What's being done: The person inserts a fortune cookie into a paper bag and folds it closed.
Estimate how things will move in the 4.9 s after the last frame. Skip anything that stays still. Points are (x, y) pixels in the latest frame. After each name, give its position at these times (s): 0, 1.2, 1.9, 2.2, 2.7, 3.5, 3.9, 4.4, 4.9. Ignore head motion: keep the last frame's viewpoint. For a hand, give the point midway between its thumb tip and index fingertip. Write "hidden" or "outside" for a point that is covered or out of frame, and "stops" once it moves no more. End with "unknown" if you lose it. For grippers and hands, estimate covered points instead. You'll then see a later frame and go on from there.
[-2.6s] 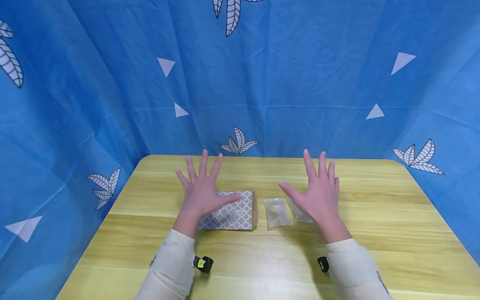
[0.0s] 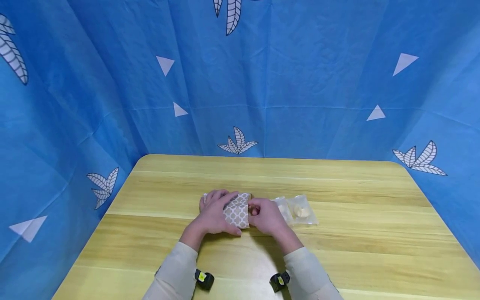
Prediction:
wrapped fortune cookie: (281, 209) (281, 209) (281, 209) (281, 209) (280, 212) (278, 211) (271, 210) (261, 211) (260, 210)
right hand: (248, 214) (257, 204) (279, 205) (283, 208) (281, 209) (279, 210) (273, 210) (263, 213) (262, 211)

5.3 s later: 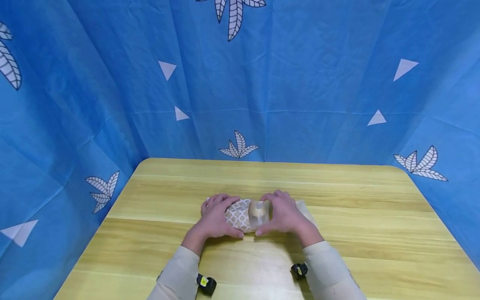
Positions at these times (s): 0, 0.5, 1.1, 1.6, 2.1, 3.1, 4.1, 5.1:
right hand: (260, 216) (264, 213) (266, 217) (262, 217) (255, 218) (293, 213) (298, 209) (305, 214)

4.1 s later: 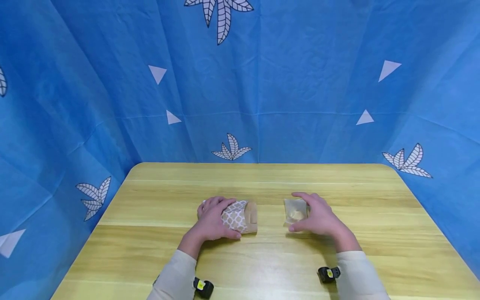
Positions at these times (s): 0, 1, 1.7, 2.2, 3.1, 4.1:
wrapped fortune cookie: (296, 212) (296, 213) (284, 211) (268, 215) (258, 215) (255, 218)
right hand: (291, 209) (298, 214) (286, 211) (272, 216) (262, 216) (267, 216)

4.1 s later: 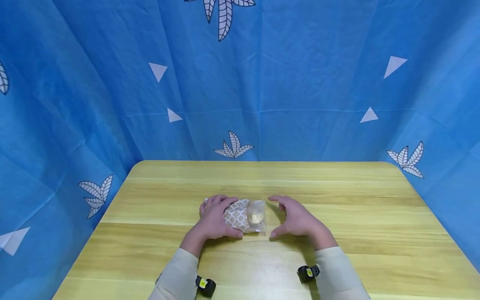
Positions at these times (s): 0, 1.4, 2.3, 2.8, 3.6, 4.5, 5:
patterned paper bag: (230, 215) (230, 215) (232, 214) (228, 222) (236, 227) (251, 206) (254, 206)
left hand: (242, 215) (243, 215) (244, 213) (241, 208) (233, 200) (241, 190) (246, 200)
right hand: (269, 215) (258, 221) (254, 221) (263, 217) (259, 209) (269, 195) (272, 199)

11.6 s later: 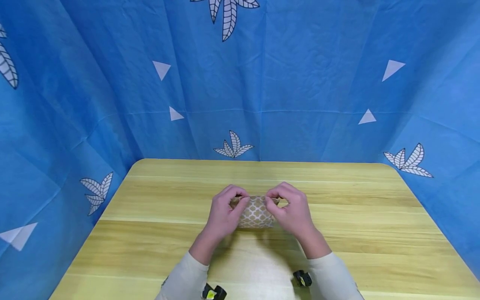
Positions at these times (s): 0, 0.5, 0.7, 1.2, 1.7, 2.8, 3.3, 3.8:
left hand: (250, 197) (247, 196) (249, 197) (255, 201) (248, 201) (235, 195) (235, 187) (239, 202)
right hand: (270, 198) (281, 196) (267, 197) (261, 202) (264, 201) (271, 197) (271, 207) (273, 210)

